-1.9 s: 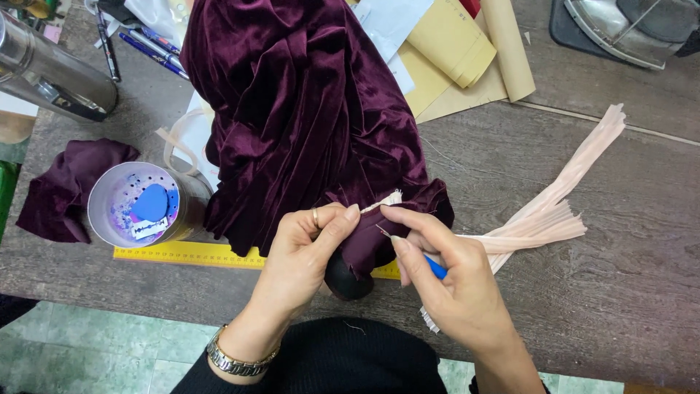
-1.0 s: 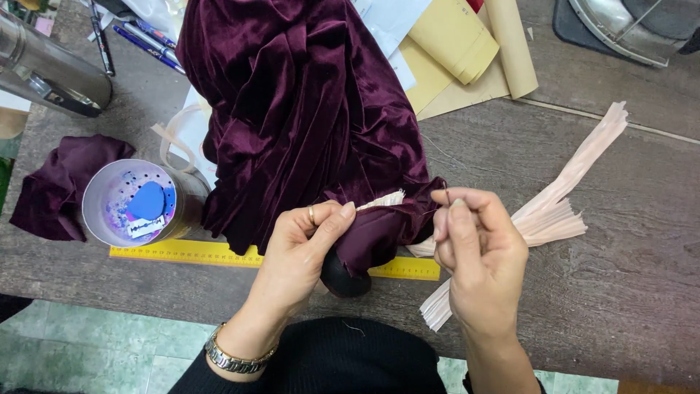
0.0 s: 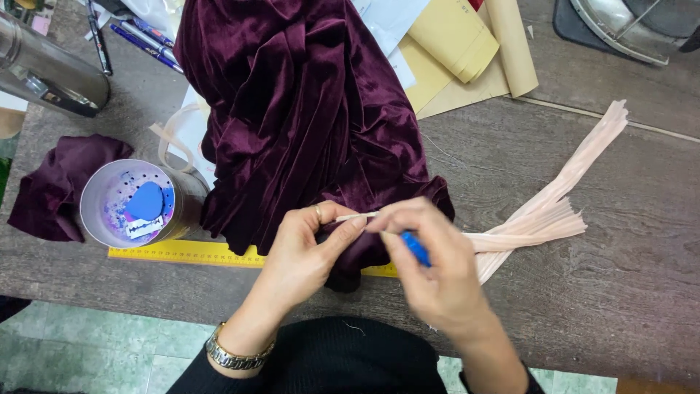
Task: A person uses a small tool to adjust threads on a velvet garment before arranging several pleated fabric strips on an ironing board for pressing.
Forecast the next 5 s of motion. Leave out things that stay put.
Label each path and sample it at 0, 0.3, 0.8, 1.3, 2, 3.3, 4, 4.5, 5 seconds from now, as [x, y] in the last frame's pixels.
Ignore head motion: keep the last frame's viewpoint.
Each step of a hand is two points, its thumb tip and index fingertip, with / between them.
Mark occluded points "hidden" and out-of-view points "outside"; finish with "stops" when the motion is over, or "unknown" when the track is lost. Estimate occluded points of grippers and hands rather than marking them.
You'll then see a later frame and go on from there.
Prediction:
blue seam ripper: [413, 246] [473, 210] [424, 220] [466, 249] [428, 265] [428, 265] [425, 265] [443, 239] [430, 238]
short pink pleated strip: [355, 217] [328, 198] [354, 218] [370, 242] [382, 240] [383, 241] [382, 241] [385, 240] [378, 259]
left hand: [363, 221]/[367, 227] [311, 205]/[323, 213] [360, 244]/[352, 232] [363, 223]/[359, 239] [360, 228]/[364, 249] [363, 233]/[366, 251] [365, 228]/[362, 248] [363, 225]/[360, 248] [362, 230]/[355, 259]
right hand: [386, 234]/[387, 237] [455, 203]/[455, 201] [378, 230]/[382, 210] [429, 213]/[402, 198] [388, 246]/[377, 221] [387, 248]/[378, 221] [385, 247]/[373, 222] [409, 225]/[401, 204] [391, 242]/[399, 243]

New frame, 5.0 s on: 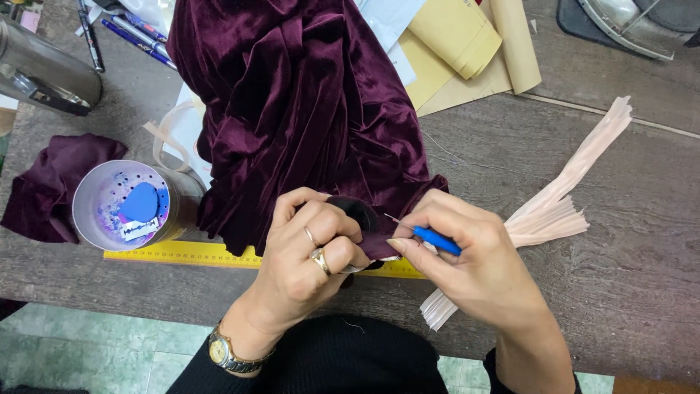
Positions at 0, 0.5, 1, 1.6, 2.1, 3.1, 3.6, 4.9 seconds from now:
blue seam ripper: [432, 239] [428, 226] [449, 229] [447, 231] [405, 249] [428, 227] [423, 231] [427, 263]
short pink pleated strip: [377, 260] [373, 267] [363, 268] [366, 265] [365, 262] [326, 224] [336, 236] [355, 209]
left hand: [361, 230]/[354, 260] [362, 256]/[333, 266] [346, 250]/[326, 268] [349, 250]/[336, 263] [346, 259]/[323, 270] [356, 221]/[354, 223] [372, 239]/[369, 240] [355, 214]/[367, 230]
right hand: [392, 242]/[399, 243] [405, 221]/[407, 226] [412, 227]/[398, 231] [399, 242]/[402, 244] [376, 240]/[383, 242] [393, 221]/[377, 214] [386, 227]/[383, 229] [390, 246]/[376, 219]

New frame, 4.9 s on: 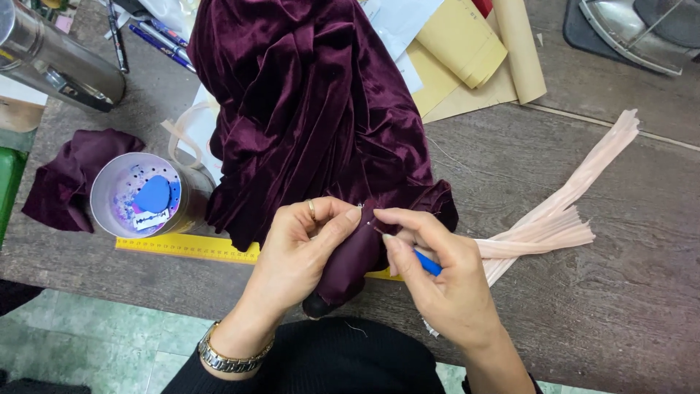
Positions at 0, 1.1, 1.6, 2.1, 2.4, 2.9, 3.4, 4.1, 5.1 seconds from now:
burgundy velvet garment: [312, 126] [309, 127] [313, 125] [312, 117] [307, 113] [313, 116] [314, 145] [314, 116] hidden
blue seam ripper: [424, 260] [457, 236] [495, 188] [416, 201] [426, 170] [456, 179] [470, 195] [613, 253] [651, 253]
short pink pleated strip: [357, 207] [362, 206] [352, 209] [340, 185] [366, 154] [345, 215] [226, 17] outside outside
left hand: [357, 211]/[368, 228] [355, 209]/[365, 229] [347, 210]/[359, 218] [320, 179]/[335, 170] [339, 144]/[354, 134] [311, 228]/[331, 207] outside [394, 255]/[405, 178] unknown
right hand: [389, 242]/[377, 217] [424, 218]/[426, 199] [473, 166]/[475, 164] [392, 189]/[383, 181] [388, 165]/[393, 130] [432, 171]/[432, 181] [441, 186]/[434, 181] [611, 258]/[606, 249] [657, 246]/[650, 238]

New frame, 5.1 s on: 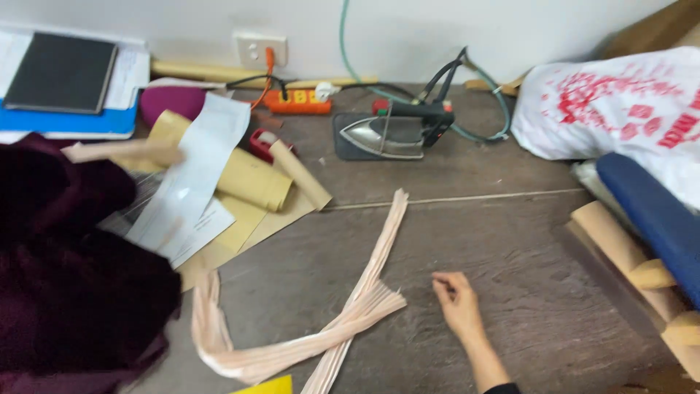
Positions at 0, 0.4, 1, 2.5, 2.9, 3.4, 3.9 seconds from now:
blue seam ripper: [443, 289] [453, 284] [362, 258] [301, 235] stops
wide pink pleated strip: [273, 356] [273, 356] [273, 356] [323, 306] [338, 339] [346, 377] [328, 316]
right hand: [437, 283]/[433, 278] [452, 292]/[454, 282] [369, 269]/[363, 259] [424, 290]/[418, 290] [440, 304]/[422, 303] [438, 330]/[423, 300] [446, 281]/[434, 278]

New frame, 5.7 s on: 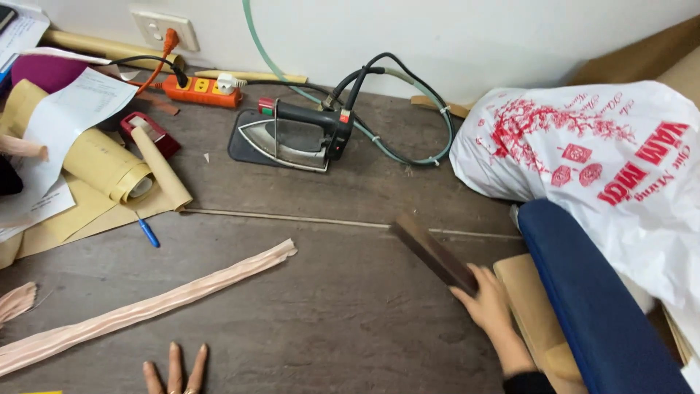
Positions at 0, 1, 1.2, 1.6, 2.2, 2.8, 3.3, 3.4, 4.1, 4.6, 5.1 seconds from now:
narrow pink pleated strip: [137, 310] [137, 310] [137, 310] [137, 310] [172, 303] outside [28, 334] [87, 338] [153, 385] [180, 370] outside
wide pink pleated strip: [15, 301] [15, 301] [15, 301] [15, 301] [15, 301] [15, 301] [15, 301] [15, 301] [15, 301] outside outside
dark wooden block: [437, 257] [436, 186] stops
blue padded sleeve ironing board: [596, 306] hidden hidden hidden [292, 360] [81, 390] stops
left hand: [198, 380]/[203, 350] outside/[207, 341] outside/[207, 345] outside/[98, 378] outside outside outside outside outside outside outside

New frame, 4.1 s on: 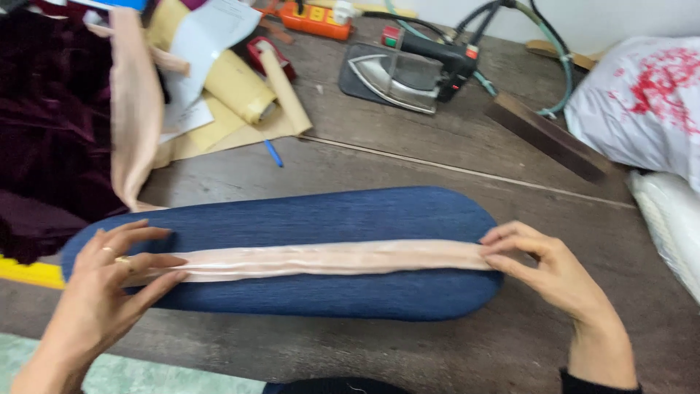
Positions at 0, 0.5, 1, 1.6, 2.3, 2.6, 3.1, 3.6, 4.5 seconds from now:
narrow pink pleated strip: [323, 259] [321, 260] [289, 263] stops
wide pink pleated strip: [136, 120] [126, 111] [138, 115] [275, 198] [263, 197] [357, 199] [384, 191] [229, 187] [238, 183]
left hand: [179, 278]/[180, 262] [137, 174]/[126, 156] [148, 128]/[147, 132] [250, 182]/[275, 160] [93, 165]/[80, 148] [95, 180]/[98, 169] [220, 183]/[225, 143] [272, 145]/[304, 143] [80, 159]/[83, 149]
right hand: [490, 261]/[482, 262] [483, 241]/[480, 247] [405, 202]/[398, 194] [307, 231]/[323, 226] [445, 214]/[448, 212] [465, 203]/[469, 197] [426, 185]/[423, 174] [360, 174]/[368, 99] [467, 215]/[463, 212]

